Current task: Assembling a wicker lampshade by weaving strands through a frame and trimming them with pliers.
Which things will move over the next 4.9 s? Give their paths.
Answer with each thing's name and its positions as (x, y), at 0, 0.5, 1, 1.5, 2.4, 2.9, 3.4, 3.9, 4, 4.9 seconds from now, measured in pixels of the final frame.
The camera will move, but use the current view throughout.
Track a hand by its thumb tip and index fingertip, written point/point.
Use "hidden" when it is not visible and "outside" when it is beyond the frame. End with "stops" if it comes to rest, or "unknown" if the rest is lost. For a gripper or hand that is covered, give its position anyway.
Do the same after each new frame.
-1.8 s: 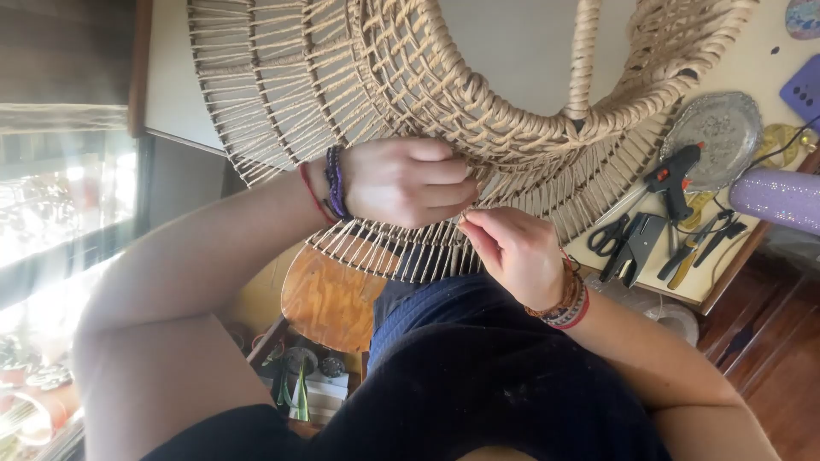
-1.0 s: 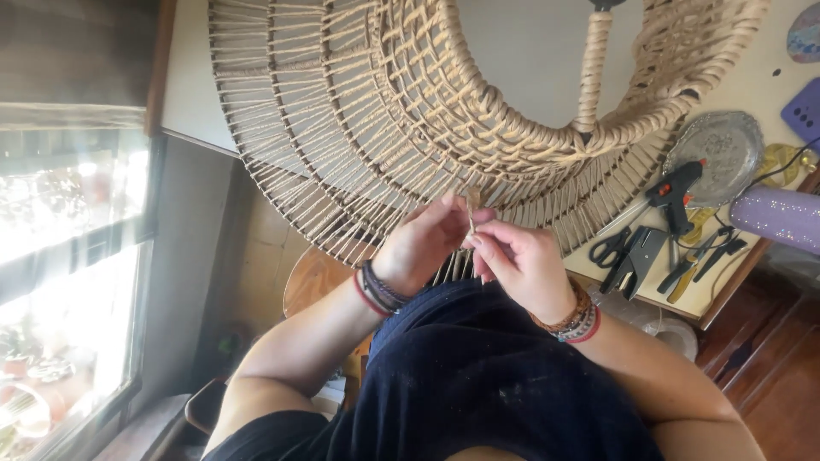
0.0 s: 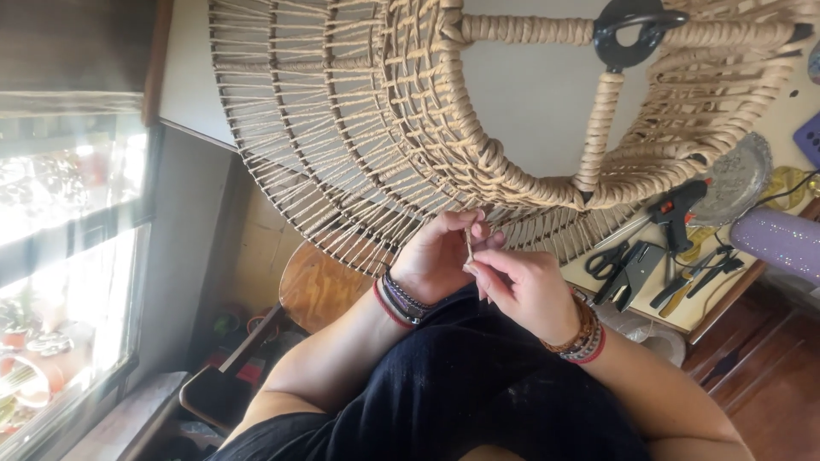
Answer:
wicker lampshade: (500, 134) (497, 142) (505, 134) (501, 123) (502, 102) (499, 98) (496, 94) (495, 87) (485, 88) (487, 85)
long wicker strand: (469, 246) (470, 248) (475, 246) (475, 247) (482, 243) (477, 247) (483, 246) (484, 241) (482, 244) (493, 245)
left hand: (469, 213)/(479, 214) (468, 222)/(483, 215) (474, 214)/(476, 209) (481, 213)/(480, 224) (460, 205)/(482, 209) (480, 218)/(482, 244) (485, 223)/(501, 235) (460, 210)/(472, 216) (458, 210)/(469, 216) (483, 229)/(499, 244)
right hand: (476, 262)/(468, 266) (475, 259)/(469, 266) (481, 257)/(478, 266) (481, 258)/(478, 260) (495, 260)/(490, 261) (491, 260)/(488, 259) (496, 259)/(490, 256) (502, 260)/(497, 257) (501, 260)/(497, 257) (507, 256)/(502, 256)

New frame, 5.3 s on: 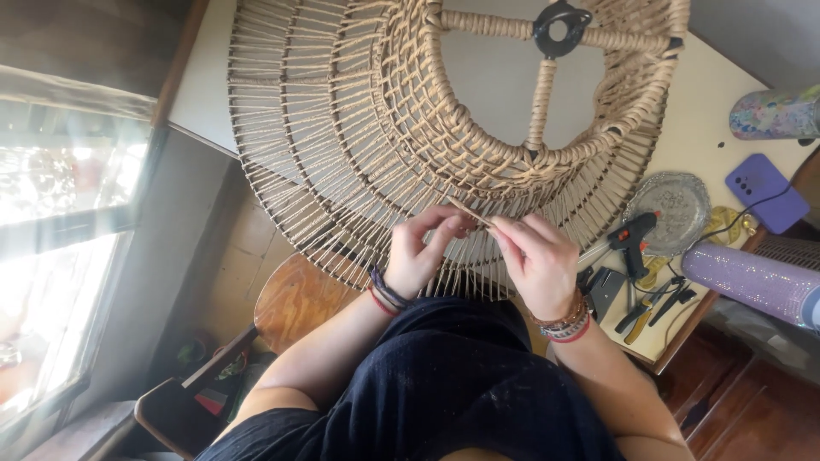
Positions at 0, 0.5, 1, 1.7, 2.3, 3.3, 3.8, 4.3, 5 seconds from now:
long wicker strand: (471, 213) (503, 266) (514, 310) outside outside (571, 459) (500, 393) (498, 358) (496, 407)
left hand: (461, 218)/(471, 216) (493, 272)/(498, 250) outside/(650, 417) outside/(623, 444) (530, 432)/(547, 416) (447, 369)/(446, 363) (448, 284)/(446, 242) (461, 258)/(447, 234) (571, 460)/(594, 439)
right hand: (497, 229)/(492, 222) (527, 285)/(516, 279) (592, 405)/(596, 402) outside outside outside (568, 433)/(567, 422) (562, 386)/(558, 379) outside

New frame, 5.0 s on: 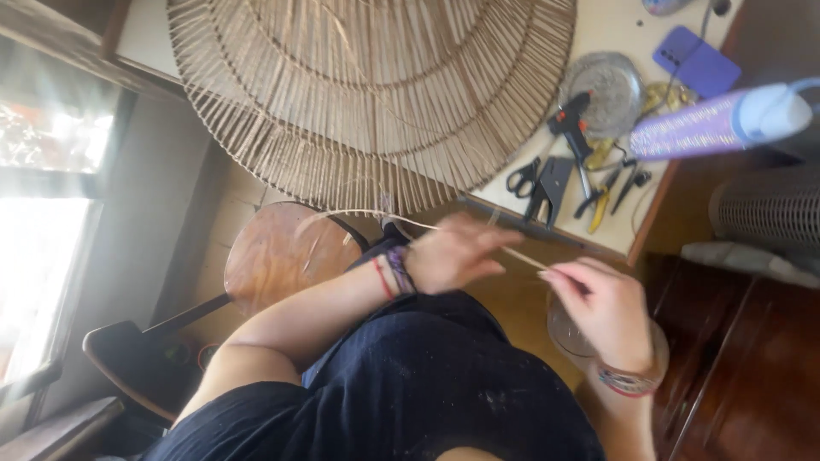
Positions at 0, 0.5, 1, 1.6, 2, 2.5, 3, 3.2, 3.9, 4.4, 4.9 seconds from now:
long wicker strand: (416, 224) (558, 350) (557, 342) (577, 387) (563, 373) (547, 302) (564, 285) (562, 247) (460, 115) (343, 44) (303, 24)
yellow and black pliers: (598, 199) (598, 199) (598, 199) (598, 199) (598, 199) (598, 199) (598, 199) (598, 199) (614, 184) (466, 93) (433, 100)
left hand: (502, 271)/(519, 237) (536, 345)/(543, 340) (453, 287)/(450, 289) (571, 390)/(597, 371) (551, 384)/(578, 360) (484, 286)/(491, 272) (548, 288)/(557, 286) (538, 256)/(542, 263) (440, 135)/(451, 137) (336, 62)/(341, 67) (295, 43)/(309, 51)
right hand: (548, 278)/(546, 269) (598, 381)/(600, 376) (694, 430)/(698, 435) (589, 394)/(589, 392) (571, 384)/(573, 380) (618, 344)/(620, 338) (572, 286)/(572, 284) (622, 234)/(634, 234) (597, 201)/(610, 206) (464, 112)/(477, 61) (432, 121)/(432, 108)

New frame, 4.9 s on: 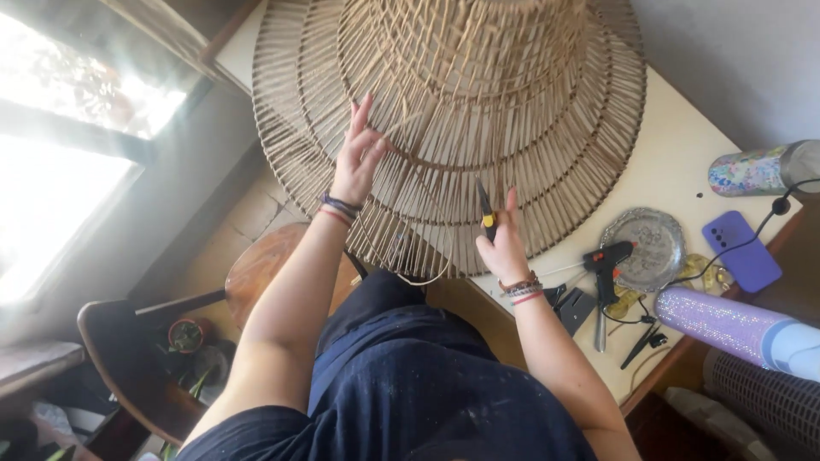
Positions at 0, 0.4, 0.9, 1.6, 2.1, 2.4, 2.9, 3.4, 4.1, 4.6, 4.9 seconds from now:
long wicker strand: (397, 125) (391, 149) (373, 91) (375, 95) (388, 92) (393, 92) (426, 117) (361, 92) (384, 96) (374, 101) (372, 101)
yellow and black pliers: (488, 220) (501, 220) (419, 172) (427, 165) (425, 160) (421, 155) (465, 191) (439, 176) (478, 206) (463, 183) (465, 177)
left hand: (384, 141)/(393, 148) (354, 163)/(373, 152) (360, 96)/(364, 88) (364, 99)/(364, 98) (376, 98)/(376, 100) (381, 88)/(381, 90) (417, 118)/(429, 108) (409, 126)/(402, 131) (427, 138)/(440, 132) (432, 137)/(423, 145) (429, 137)/(420, 144)
right hand: (481, 239)/(485, 227) (492, 243)/(477, 238) (419, 205)/(406, 188) (430, 193)/(436, 169) (425, 192)/(409, 173) (416, 184)/(409, 171) (471, 211)/(475, 184) (442, 211)/(422, 195) (484, 226)/(490, 202) (470, 213)/(451, 195) (477, 205)/(451, 188)

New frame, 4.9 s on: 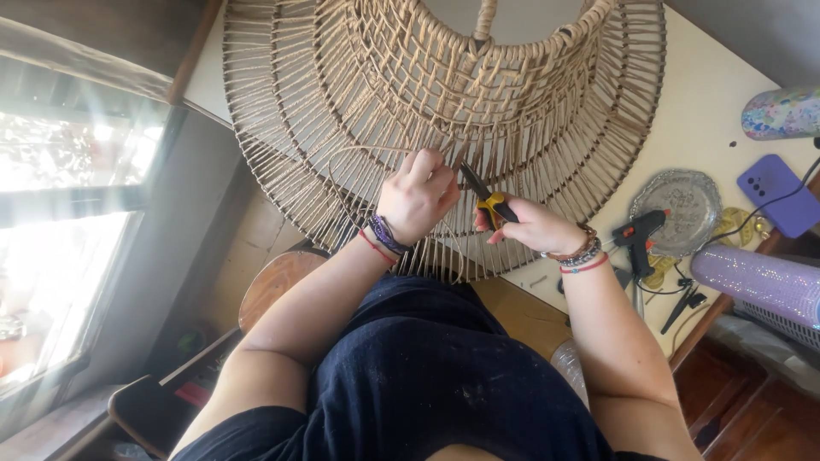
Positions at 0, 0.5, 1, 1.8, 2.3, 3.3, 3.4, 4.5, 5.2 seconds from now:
wicker lampshade: (448, 83) (448, 83) (448, 83) (447, 97) (447, 99) stops
long wicker strand: (378, 149) (344, 152) (384, 157) (454, 166) (514, 164) (432, 170) (443, 163) (477, 168) (433, 167)
yellow and black pliers: (489, 201) (496, 197) (606, 225) (437, 85) (418, 85) (421, 95) (420, 94) (458, 57) (427, 51)
left hand: (447, 176)/(439, 187) (466, 158)/(489, 140) (492, 128)/(497, 84) (472, 80)/(482, 52) (448, 76)/(476, 50) (450, 87)/(477, 46) (445, 87)/(474, 38) (504, 86)/(441, 52) (464, 92)/(449, 34)
right hand: (507, 228)/(476, 213) (507, 209)/(503, 192) (593, 234)/(597, 219) (507, 164)/(499, 169) (612, 170)/(589, 179) (461, 188)/(479, 188) (485, 163)/(481, 165) (512, 199)/(510, 208) (473, 187)/(476, 185)

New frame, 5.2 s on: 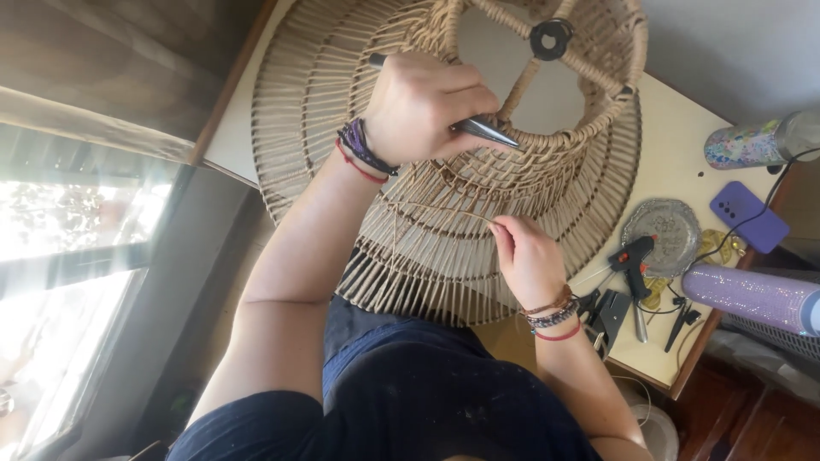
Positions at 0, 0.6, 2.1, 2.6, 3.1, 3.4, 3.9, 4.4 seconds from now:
long wicker strand: (455, 210) (434, 191) (471, 203) (428, 194) (479, 202) (437, 194) (503, 208) (463, 205)
yellow and black pliers: (474, 125) (475, 102) (466, 122) (455, 135) stops
left hand: (510, 157)/(488, 111) (518, 123)/(505, 88) (504, 129)/(501, 87) (486, 134)/(510, 95) (478, 134)/(504, 98) (487, 138)/(509, 94) (476, 131)/(505, 97) (480, 133)/(502, 93)
right hand: (494, 226)/(495, 224) (459, 210)/(465, 219) (530, 221)/(525, 224) (449, 209)/(454, 211) (540, 217)/(541, 219) (465, 210)/(465, 202) (571, 229)/(570, 229) (526, 227)/(517, 222)

